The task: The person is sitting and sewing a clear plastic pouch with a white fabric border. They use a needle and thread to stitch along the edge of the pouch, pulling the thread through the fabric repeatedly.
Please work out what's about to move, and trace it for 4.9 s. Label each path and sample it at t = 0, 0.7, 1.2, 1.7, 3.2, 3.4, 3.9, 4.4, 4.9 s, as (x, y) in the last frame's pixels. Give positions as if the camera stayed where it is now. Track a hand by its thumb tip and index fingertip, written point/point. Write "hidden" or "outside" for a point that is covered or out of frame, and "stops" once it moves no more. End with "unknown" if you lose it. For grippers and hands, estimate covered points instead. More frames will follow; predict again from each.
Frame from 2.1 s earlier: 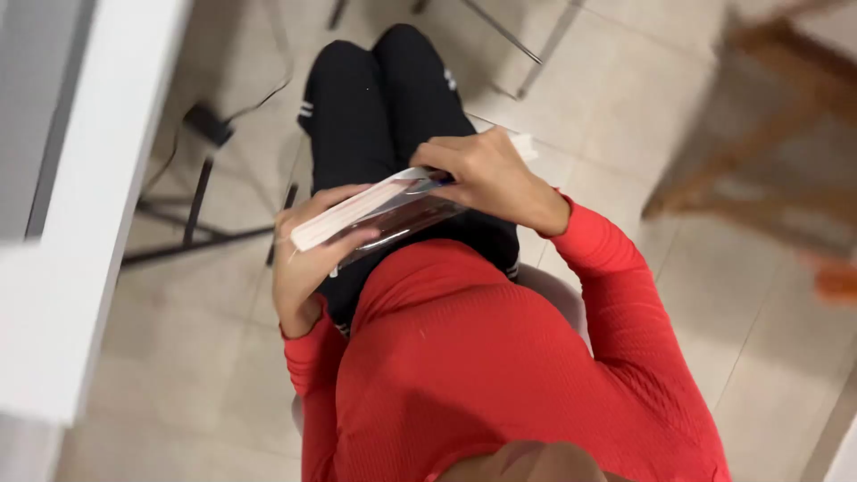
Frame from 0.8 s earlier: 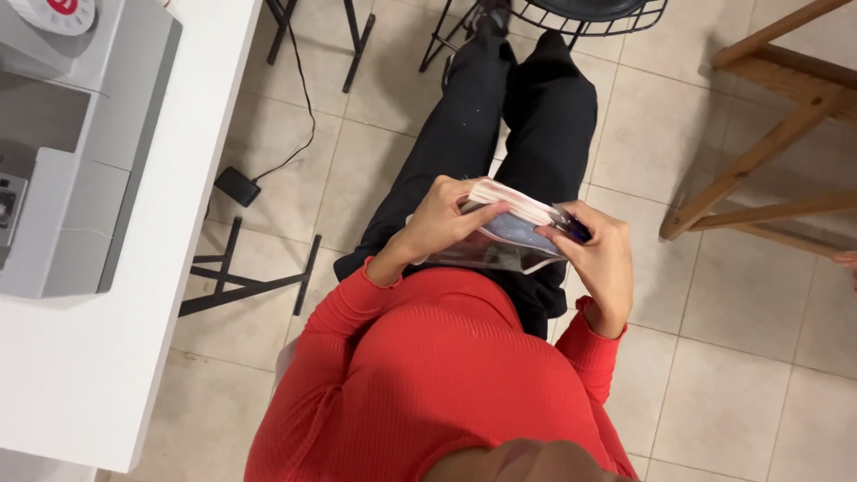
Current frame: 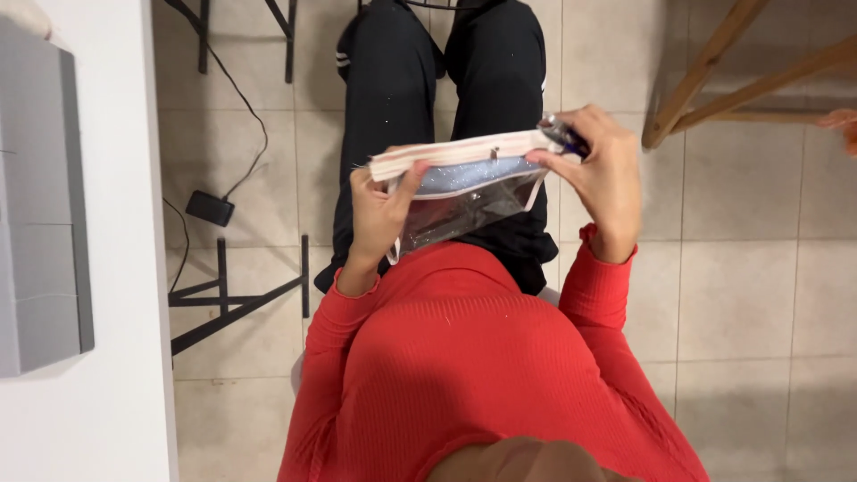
clear plastic zipper pouch with blue strip and white trim: (466, 190) (460, 93) (452, 51) (457, 55) (461, 62) (458, 58) (462, 65) (451, 55) (451, 62)
dark thread snips: (565, 137) (484, 54) (404, 70) (407, 72) (425, 59) (441, 50) (425, 68) (448, 62) (450, 55)
left hand: (430, 158)/(435, 158) (381, 77)/(387, 91) (366, 38)/(376, 52) (376, 63)/(377, 58) (371, 65)/(379, 77) (368, 59)/(375, 65) (369, 69)/(373, 70) (357, 60)/(364, 67) (356, 59)/(365, 66)
right hand: (524, 157)/(546, 127) (474, 58)/(474, 47) (389, 79)/(405, 68) (390, 76)/(404, 70) (417, 60)/(429, 62) (434, 50)/(442, 59) (414, 71)/(429, 69) (437, 65)/(450, 64) (437, 57)/(451, 57)

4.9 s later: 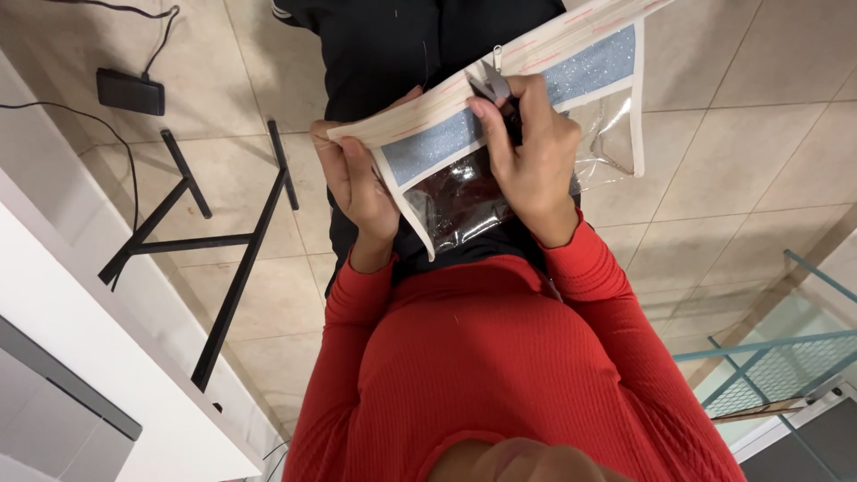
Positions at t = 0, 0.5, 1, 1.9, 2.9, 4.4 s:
clear plastic zipper pouch with blue strip and white trim: (502, 134) (482, 154) (481, 151) (488, 139) (486, 146) (451, 176)
dark thread snips: (498, 94) (569, 74) (521, 100) (547, 67) (557, 91) (534, 113)
left hand: (346, 139)/(360, 136) (339, 140)/(340, 140) (447, 127)/(460, 94) (472, 88)/(468, 78) (455, 106)/(456, 106) (510, 112)/(485, 98)
right hand: (478, 101)/(499, 93) (542, 77)/(563, 81) (502, 105)/(523, 100) (538, 76)/(545, 77) (537, 96)/(561, 104) (518, 120)/(533, 128)

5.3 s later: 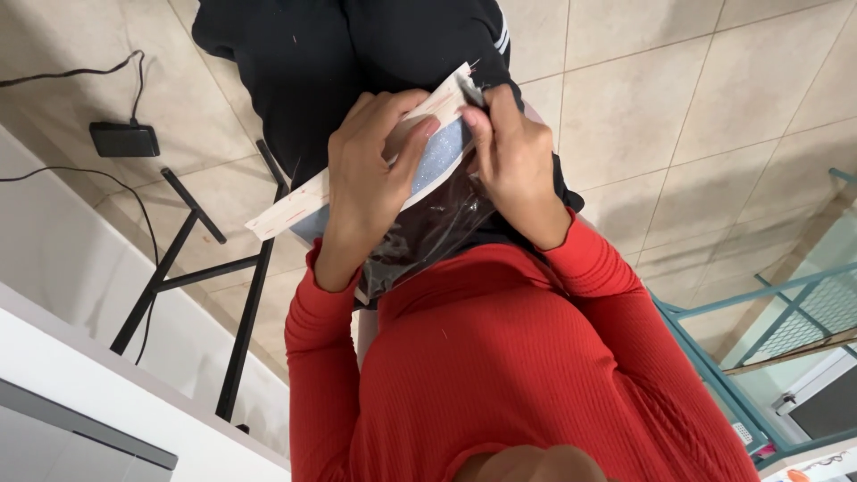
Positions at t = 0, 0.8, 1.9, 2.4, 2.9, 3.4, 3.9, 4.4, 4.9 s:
clear plastic zipper pouch with blue strip and white trim: (408, 190) (418, 192) (426, 194) stops
dark thread snips: (475, 98) (492, 100) (489, 102) (479, 98) (480, 110) (480, 107) (485, 115) (484, 124) (493, 118)
left hand: (434, 119)/(430, 104) (432, 116)/(451, 75) (440, 116)/(456, 72) (457, 80)/(463, 93) (454, 87)/(462, 89) (454, 88)/(462, 90) (442, 109)/(451, 97) (449, 116)/(448, 112) (451, 118)/(451, 111)
right hand: (470, 112)/(479, 112) (484, 112)/(496, 119) (481, 111)/(494, 118) (475, 114)/(490, 117) (475, 123)/(494, 122) (474, 119)/(492, 122) (479, 127)/(495, 127) (476, 135)/(487, 138) (487, 130)/(501, 137)

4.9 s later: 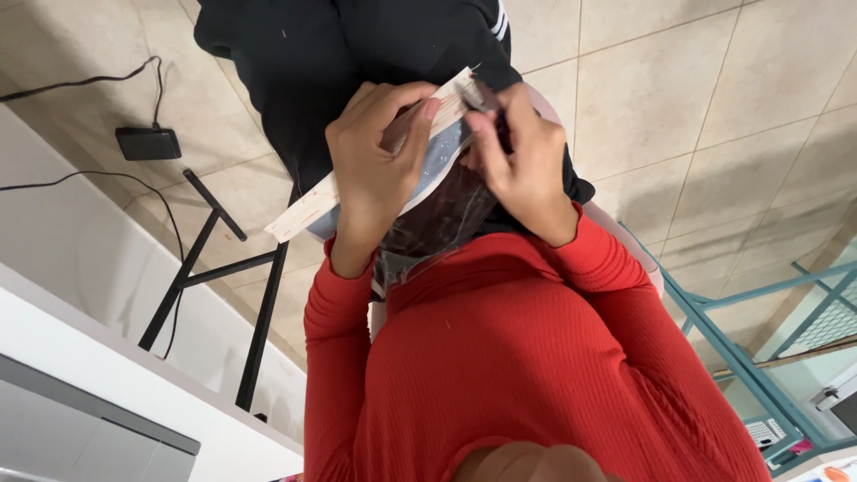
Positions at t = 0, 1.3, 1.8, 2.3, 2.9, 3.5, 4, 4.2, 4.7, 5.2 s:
clear plastic zipper pouch with blue strip and white trim: (418, 187) (386, 210) (386, 210) (408, 201) (414, 190) (421, 194) (431, 186) (437, 182) (429, 186) (421, 193)
slim metal tweezers: hidden hidden (387, 118) (419, 148) (437, 132) (408, 205) (349, 195) (357, 177) (338, 199) (340, 191)
left hand: (437, 102)/(438, 96) (236, 56)/(143, 51) (268, 189)/(191, 177) (353, 183)/(343, 163) (356, 183)/(349, 166) (333, 218)/(324, 195) (346, 208)/(341, 209) (335, 206)/(334, 216) (340, 205)/(334, 209) (287, 222)/(300, 205)

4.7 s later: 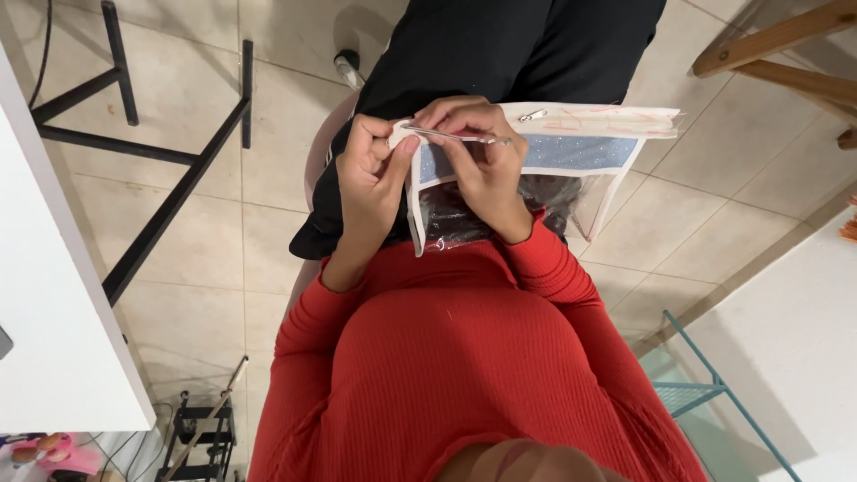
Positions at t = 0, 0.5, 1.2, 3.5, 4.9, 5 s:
clear plastic zipper pouch with blue strip and white trim: (522, 171) (522, 173) (525, 174) (521, 166) (540, 168) (545, 168)
slim metal tweezers: (457, 134) (460, 127) (467, 123) (696, 168) (631, 234) (579, 247)
left hand: (409, 143)/(398, 144) (372, 127)/(389, 118) (338, 117)/(361, 118) unknown
right hand: (423, 130)/(439, 129) (435, 125)/(455, 121) (438, 123)/(459, 115) (678, 164)/(704, 168) (673, 235)/(677, 221) (582, 239)/(569, 237)

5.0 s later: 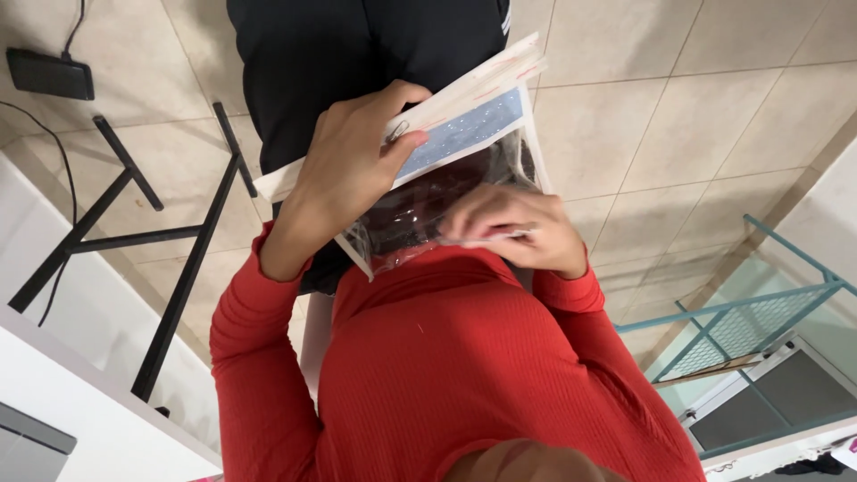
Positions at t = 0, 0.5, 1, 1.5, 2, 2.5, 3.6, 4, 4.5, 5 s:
clear plastic zipper pouch with blue strip and white trim: (435, 163) (420, 173) (423, 169) (424, 167) (422, 166) (425, 165) (423, 166) stops
slim metal tweezers: (487, 237) (514, 102) (584, 69) (533, 87) (554, 81) (524, 94) (521, 95) (528, 87) (524, 88) (561, 62)
left hand: (424, 133)/(425, 103) (409, 139)/(423, 96) (407, 138)/(422, 94) (405, 140)/(423, 94) (401, 144)/(419, 97) (452, 97)/(446, 99) (447, 100)/(448, 90) stops
right hand: (486, 229)/(476, 230) (490, 96)/(505, 91) (551, 65)/(573, 63) (511, 78)/(526, 75) (530, 74)/(550, 68) (499, 82)/(510, 83) (491, 92)/(505, 84) (500, 74)/(515, 75) (495, 83)/(510, 78) (534, 53)/(542, 55)

